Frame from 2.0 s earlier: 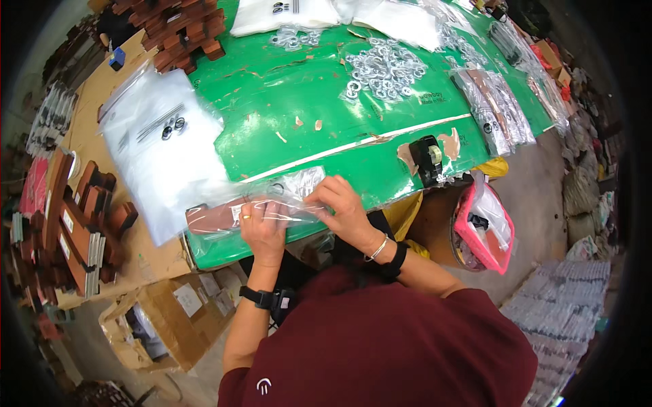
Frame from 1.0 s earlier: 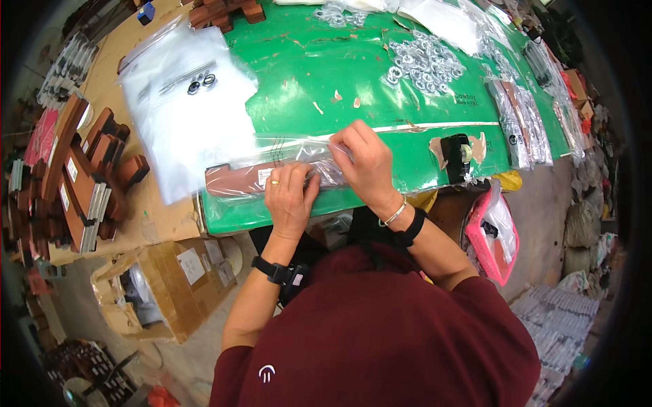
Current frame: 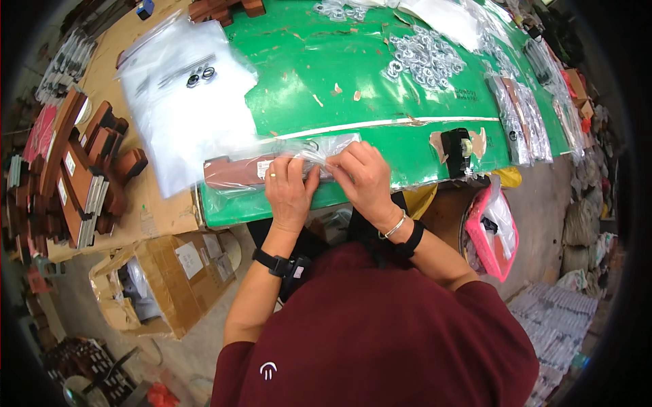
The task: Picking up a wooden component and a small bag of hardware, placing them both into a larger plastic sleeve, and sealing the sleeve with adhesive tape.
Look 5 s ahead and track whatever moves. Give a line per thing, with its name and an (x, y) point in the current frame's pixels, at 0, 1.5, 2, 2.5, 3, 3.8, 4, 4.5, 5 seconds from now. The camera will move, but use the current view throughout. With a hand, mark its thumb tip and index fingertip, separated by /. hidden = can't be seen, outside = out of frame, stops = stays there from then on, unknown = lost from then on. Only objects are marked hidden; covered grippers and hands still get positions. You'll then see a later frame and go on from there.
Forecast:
left hand: (316, 167)/(301, 158) (310, 182)/(328, 133) (297, 190)/(321, 146) (287, 191)/(309, 150) (299, 175)/(321, 136) (303, 172)/(323, 136) (303, 171)/(324, 135) (303, 175)/(324, 139) (300, 177)/(322, 140)
right hand: (334, 167)/(336, 162) (328, 179)/(327, 176) (317, 195)/(314, 191) (308, 197)/(308, 191) (335, 181)/(326, 146) (334, 172)/(330, 163) stops

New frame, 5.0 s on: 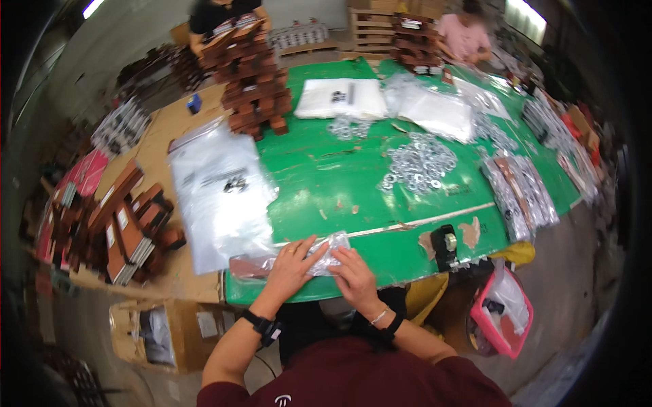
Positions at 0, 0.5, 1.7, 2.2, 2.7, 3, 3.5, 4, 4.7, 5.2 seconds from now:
wooden component in clear plastic sleeve: (289, 260) (299, 260) (308, 260) (306, 259) (317, 265) (321, 263) (313, 262) stops
left hand: (310, 275)/(327, 245) (317, 276)/(336, 248) (321, 271)/(347, 250) (318, 269)/(338, 242) (343, 267)/(353, 244) (342, 254)/(348, 245) (344, 255)/(343, 234) (346, 273)/(350, 238) (347, 271)/(356, 241) (342, 265)/(355, 240)
right hand: (338, 273)/(333, 266) (341, 271)/(339, 264) (349, 279)/(349, 273) (347, 279)/(346, 274) (361, 275)/(361, 260) (361, 271)/(356, 248) (359, 267)/(354, 250) (367, 266)/(361, 250) (362, 264)/(359, 251) (362, 260)/(360, 247)

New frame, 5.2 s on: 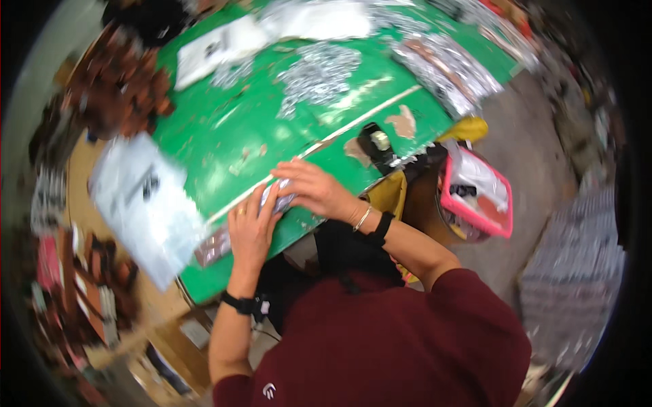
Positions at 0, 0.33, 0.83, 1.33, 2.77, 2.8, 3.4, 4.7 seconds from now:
wooden component in clear plastic sleeve: (244, 223) (266, 215) (331, 165) (332, 168) (281, 213) (280, 214) (284, 215) (273, 210)
piece of clear tape: hidden hidden hidden (396, 175) (332, 167) (328, 169) (328, 177) hidden
left hand: (278, 216)/(275, 186) (283, 219)/(281, 188) (339, 167)/(339, 133) (338, 170)/(339, 137) (308, 206)/(318, 182) (309, 207)/(318, 183) (316, 205)/(322, 190) (316, 194)/(295, 160)
right hand: (293, 203)/(282, 191) (384, 177)/(403, 153) (372, 154)/(385, 140) (398, 181)/(400, 168) (323, 170)/(322, 173) (320, 170)/(320, 174) (326, 180)/(332, 182) (324, 181)/(302, 154)

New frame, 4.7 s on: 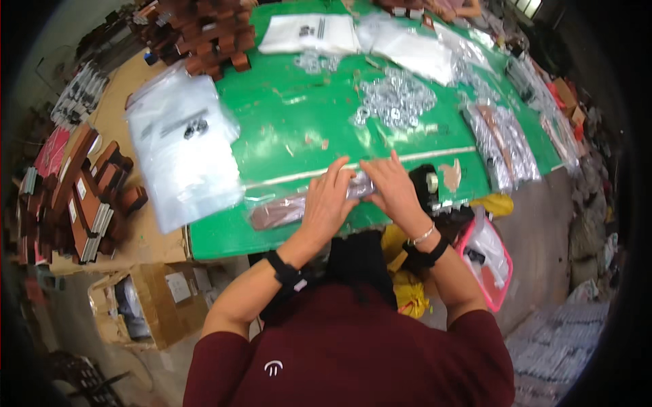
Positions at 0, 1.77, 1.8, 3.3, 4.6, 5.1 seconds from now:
wooden component in clear plastic sleeve: (311, 200) (311, 200) (305, 195) (299, 200) (304, 203) (298, 212)
left hand: (356, 203)/(354, 165) (325, 247)/(314, 218) (331, 242)/(319, 214) (337, 193)/(321, 162) (333, 181)/(318, 181) (332, 193)/(327, 197)
right hand: (366, 195)/(360, 162) (323, 186)/(320, 171) (321, 178)/(316, 163) (355, 164)/(354, 160) (348, 169)/(351, 162) (336, 188)/(339, 175)

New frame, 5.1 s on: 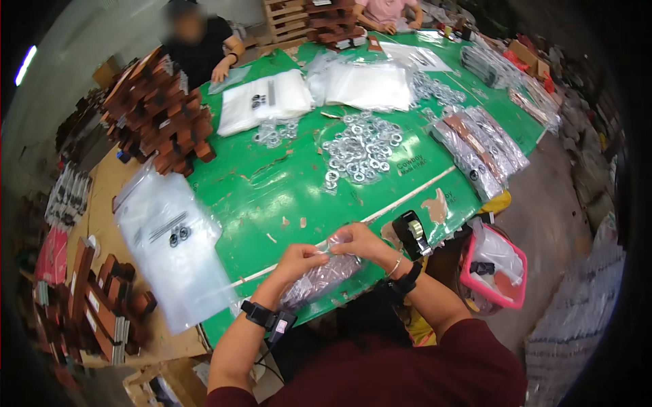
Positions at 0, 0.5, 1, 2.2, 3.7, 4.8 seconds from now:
wooden component in clear plastic sleeve: (301, 283) (293, 271) (300, 282) (303, 286) (298, 287) (302, 282)
left hand: (327, 258)/(324, 263) (332, 247)/(323, 247) (347, 262)/(337, 263) (347, 261)/(340, 263) (338, 258)/(336, 250) (346, 278)/(351, 247)
right hand: (331, 252)/(331, 238) (340, 236)/(342, 235) (355, 253)/(358, 252) (360, 250)/(361, 254) (350, 245)/(352, 247) (351, 237)/(353, 241)

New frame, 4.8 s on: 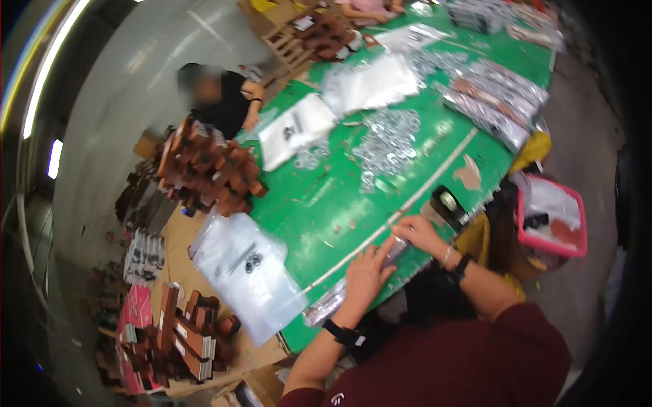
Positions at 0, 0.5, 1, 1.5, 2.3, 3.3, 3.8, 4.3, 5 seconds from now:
wooden component in clear plastic sleeve: (357, 283) (353, 277) (393, 242) (398, 239) (401, 251) (366, 295) (367, 296) (364, 293) (381, 267)
piece of clear tape: hidden hidden hidden hidden (459, 227) (406, 248) (410, 247) (410, 250) hidden
left hand: (394, 270)/(390, 240) (381, 270)/(380, 241) (416, 233)/(412, 199) (424, 232)/(420, 198) (426, 247)/(432, 214) (396, 273)/(408, 251) (398, 274)/(408, 251) (391, 273)/(400, 251) (377, 273)/(375, 249)
right hand: (392, 231)/(397, 235) (410, 223)/(411, 214) (446, 228)/(456, 200) (440, 218)/(448, 195) (463, 231)/(461, 230) (406, 246)/(411, 251) (406, 245)/(415, 250) (411, 250)/(410, 249) (387, 256)/(383, 249)

